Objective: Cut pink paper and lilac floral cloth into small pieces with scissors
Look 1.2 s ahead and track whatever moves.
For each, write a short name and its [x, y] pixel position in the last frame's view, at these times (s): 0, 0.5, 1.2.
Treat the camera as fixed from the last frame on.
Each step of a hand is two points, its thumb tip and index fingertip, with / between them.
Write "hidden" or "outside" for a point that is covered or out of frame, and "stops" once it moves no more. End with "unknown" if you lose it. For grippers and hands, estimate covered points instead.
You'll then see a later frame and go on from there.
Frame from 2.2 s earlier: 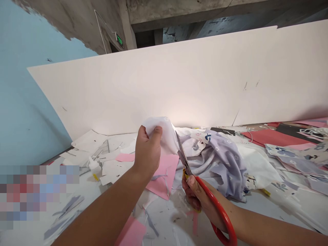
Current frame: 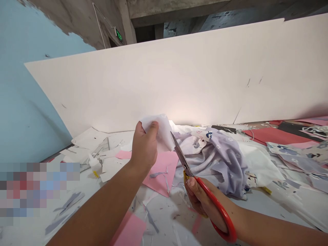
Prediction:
right hand: [187, 177]/[197, 198] [186, 177]/[195, 200] [193, 185]/[185, 192]

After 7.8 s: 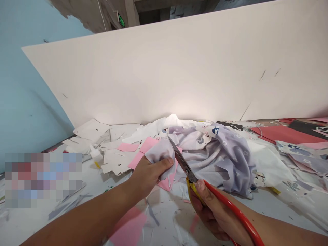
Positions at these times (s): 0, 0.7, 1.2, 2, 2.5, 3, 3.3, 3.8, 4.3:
red and yellow handled scissors: hidden [194, 180] [195, 180] [195, 179] [195, 179] [195, 177] [196, 176] [197, 175] [214, 162]
small lilac floral cloth piece: [163, 153] [164, 153] [165, 153] [166, 155] [166, 155] [168, 158] [168, 158] [171, 162] [187, 192]
left hand: [173, 158]/[162, 170] [173, 156]/[163, 169] [174, 157]/[163, 171] [179, 161]/[171, 176] [178, 164]/[170, 178] [179, 168]/[172, 179] [180, 169]/[177, 179] [184, 175]/[181, 187] unknown

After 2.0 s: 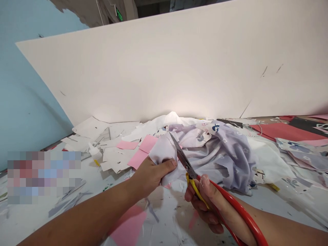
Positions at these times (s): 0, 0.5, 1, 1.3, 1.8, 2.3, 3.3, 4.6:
red and yellow handled scissors: [195, 176] [194, 176] [195, 175] [196, 174] [196, 173] [214, 160] [207, 154] [210, 158]
small lilac floral cloth piece: [166, 152] [165, 153] [168, 155] [168, 156] [171, 160] [186, 190] [163, 146] [178, 187]
left hand: [179, 159]/[171, 174] [178, 162]/[169, 175] [179, 165]/[171, 176] [180, 167]/[177, 177] [183, 173]/[181, 184] unknown

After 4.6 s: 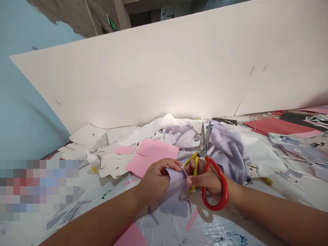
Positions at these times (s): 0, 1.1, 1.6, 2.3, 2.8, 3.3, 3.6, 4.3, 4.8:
red and yellow handled scissors: [204, 157] [208, 157] [221, 151] [216, 157] [201, 154] [194, 156] [189, 158] [188, 157] [187, 160]
small lilac floral cloth piece: [175, 188] [177, 185] [184, 162] [181, 164] [174, 164] [161, 142] [159, 139] [157, 127] [153, 126]
left hand: [173, 178]/[180, 173] [176, 174]/[176, 168] [191, 185]/[192, 188] [180, 178]/[200, 178] [174, 161]/[174, 182] [160, 145]/[165, 155] [161, 142]/[165, 147] [163, 130]/[167, 137] [162, 128]/[166, 136]
right hand: [187, 180]/[193, 170] [186, 169]/[195, 165] [192, 156]/[200, 157] [187, 163]/[197, 167] [181, 166]/[188, 170] [179, 164]/[180, 165] [178, 166]/[184, 170] [196, 158]/[178, 170] [188, 162]/[179, 177]

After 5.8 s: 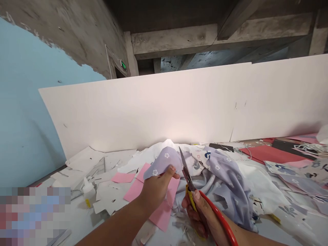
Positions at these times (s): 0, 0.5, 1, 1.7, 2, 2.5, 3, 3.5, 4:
small lilac floral cloth piece: [165, 161] [167, 162] [167, 164] [166, 165] [167, 166] [169, 166] [168, 167] [169, 168] [170, 170]
left hand: [173, 164]/[177, 177] [174, 165]/[178, 178] [177, 167]/[178, 186] [175, 168]/[176, 188] [176, 171]/[172, 190] [176, 172]/[172, 191] [176, 172]/[172, 191] [177, 174]/[172, 192] [178, 176]/[173, 193]
right hand: [194, 188]/[184, 207] [192, 188]/[191, 210] [193, 194]/[185, 212] [189, 201]/[178, 211] [192, 198]/[184, 216] [191, 198]/[191, 219] [189, 195]/[193, 220] [196, 196]/[185, 213] [194, 193]/[187, 218]

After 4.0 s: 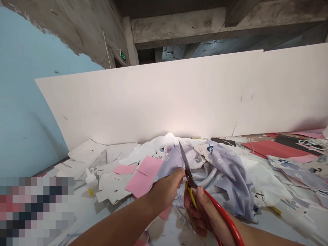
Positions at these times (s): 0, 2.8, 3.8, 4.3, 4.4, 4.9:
red and yellow handled scissors: [193, 187] [197, 185] [198, 185] [197, 183] [198, 180] [196, 186]
small lilac floral cloth piece: [172, 163] [186, 174] [189, 171] [187, 170] [186, 170] [184, 169]
left hand: [181, 169]/[175, 185] [64, 140]/[62, 139] [185, 205]/[189, 205] [193, 205]/[194, 203] [193, 205]/[193, 200] [200, 223]/[199, 212]
right hand: [197, 186]/[189, 209] [196, 184]/[193, 206] [196, 184]/[198, 206] [195, 181]/[199, 203] [195, 181]/[200, 203] [195, 188]/[197, 211]

